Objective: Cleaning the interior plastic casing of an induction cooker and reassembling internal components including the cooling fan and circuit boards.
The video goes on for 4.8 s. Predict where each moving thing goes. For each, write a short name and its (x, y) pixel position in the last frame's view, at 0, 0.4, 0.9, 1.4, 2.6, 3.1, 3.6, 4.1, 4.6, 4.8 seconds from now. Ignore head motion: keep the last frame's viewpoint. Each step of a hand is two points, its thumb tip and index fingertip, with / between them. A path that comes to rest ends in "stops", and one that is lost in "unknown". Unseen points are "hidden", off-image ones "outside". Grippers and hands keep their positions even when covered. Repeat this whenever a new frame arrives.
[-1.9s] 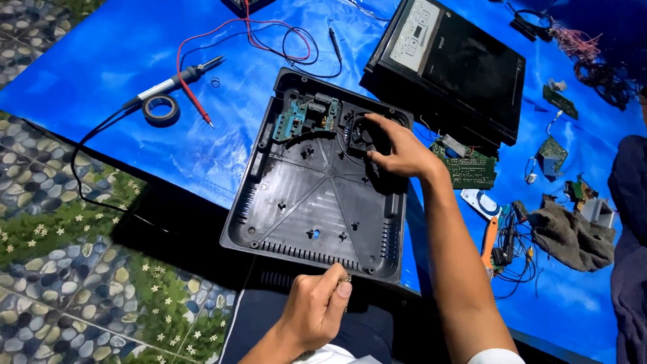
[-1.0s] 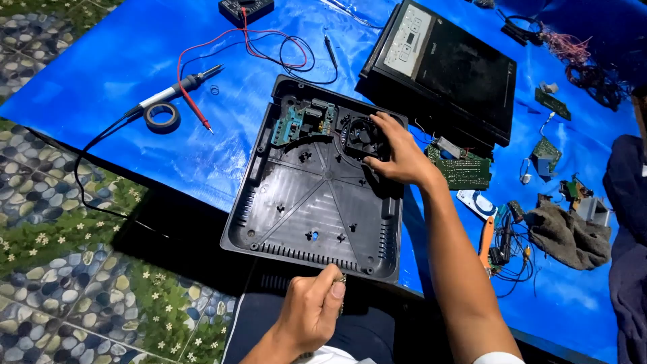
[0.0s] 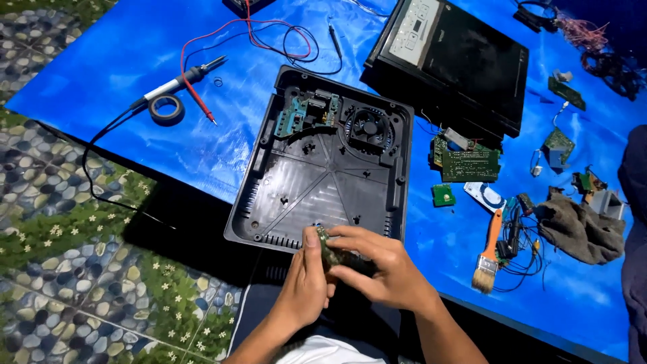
small dark rectangular circuit board: (335, 255) (394, 199) (455, 227) stops
large brown circuit board with green underside: (470, 166) (470, 166) (470, 166) (465, 164) (433, 209) (397, 219) (395, 217) (336, 177) (310, 185) (306, 178)
left hand: (312, 234)/(328, 254) (302, 237)/(297, 258) (206, 206)/(207, 214) (215, 215)/(220, 218) (224, 214)/(225, 215) (233, 215)/(228, 215) (235, 216)/(234, 213) (236, 217)/(237, 211) stops
right hand: (333, 273)/(329, 242) (416, 198)/(399, 191) (480, 215)/(480, 211) (462, 183)/(476, 146) (441, 219)/(445, 210) (401, 226)/(402, 212) (411, 223)/(405, 209) (346, 186)/(346, 181) (311, 207)/(309, 184) (308, 198)/(303, 181)

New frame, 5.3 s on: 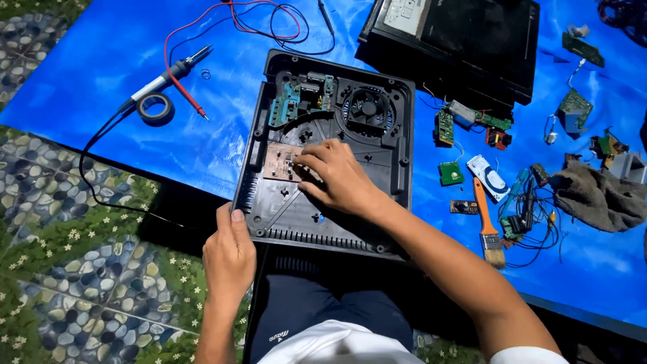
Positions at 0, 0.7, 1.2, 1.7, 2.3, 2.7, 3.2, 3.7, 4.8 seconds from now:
large brown circuit board with green underside: (298, 164) (297, 169) (296, 165) (299, 167) (299, 165) (301, 165) (301, 167) (302, 171) (310, 174)
right hand: (300, 185)/(296, 159) (307, 190)/(298, 154) (301, 187)/(298, 152) (311, 193)/(309, 148) (326, 190)/(326, 141) (338, 187)/(339, 140) (332, 193)/(331, 145) (335, 193)/(329, 151) (332, 191)/(329, 170)

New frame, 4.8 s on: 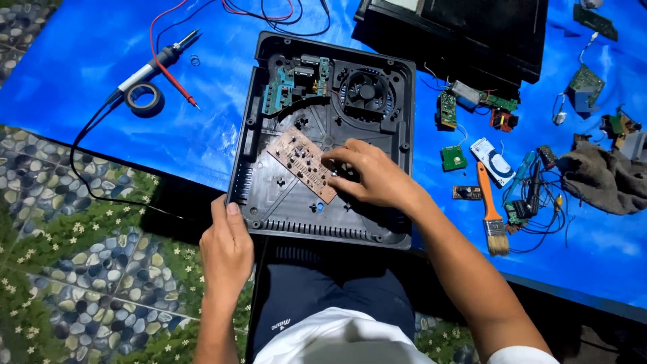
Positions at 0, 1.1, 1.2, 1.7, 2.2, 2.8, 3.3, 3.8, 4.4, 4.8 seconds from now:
large brown circuit board with green underside: (305, 164) (314, 170) (312, 168) (300, 163) (312, 169) (337, 189) (339, 193) (339, 194) (340, 193) (336, 172)
right hand: (329, 181)/(325, 159) (344, 177)/(331, 164) (345, 176)/(329, 162) (317, 171)/(302, 148) (304, 191)/(302, 139) (341, 204)/(301, 172) (363, 209)/(320, 178) (362, 205)/(319, 175) (365, 206)/(327, 168) (347, 170)/(337, 143)

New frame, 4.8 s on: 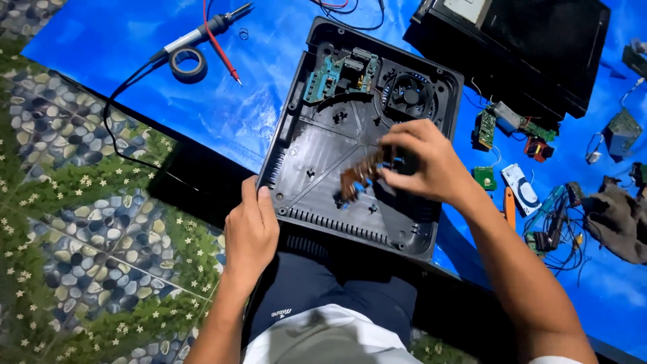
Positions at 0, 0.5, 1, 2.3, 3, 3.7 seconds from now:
large brown circuit board with green underside: (366, 172) (323, 150) (324, 153) (325, 152) stops
right hand: (383, 171)/(379, 143) (334, 171)/(340, 141) (346, 166)/(341, 139) (369, 183)/(378, 138) (379, 185)/(393, 136) (537, 199)/(554, 183)

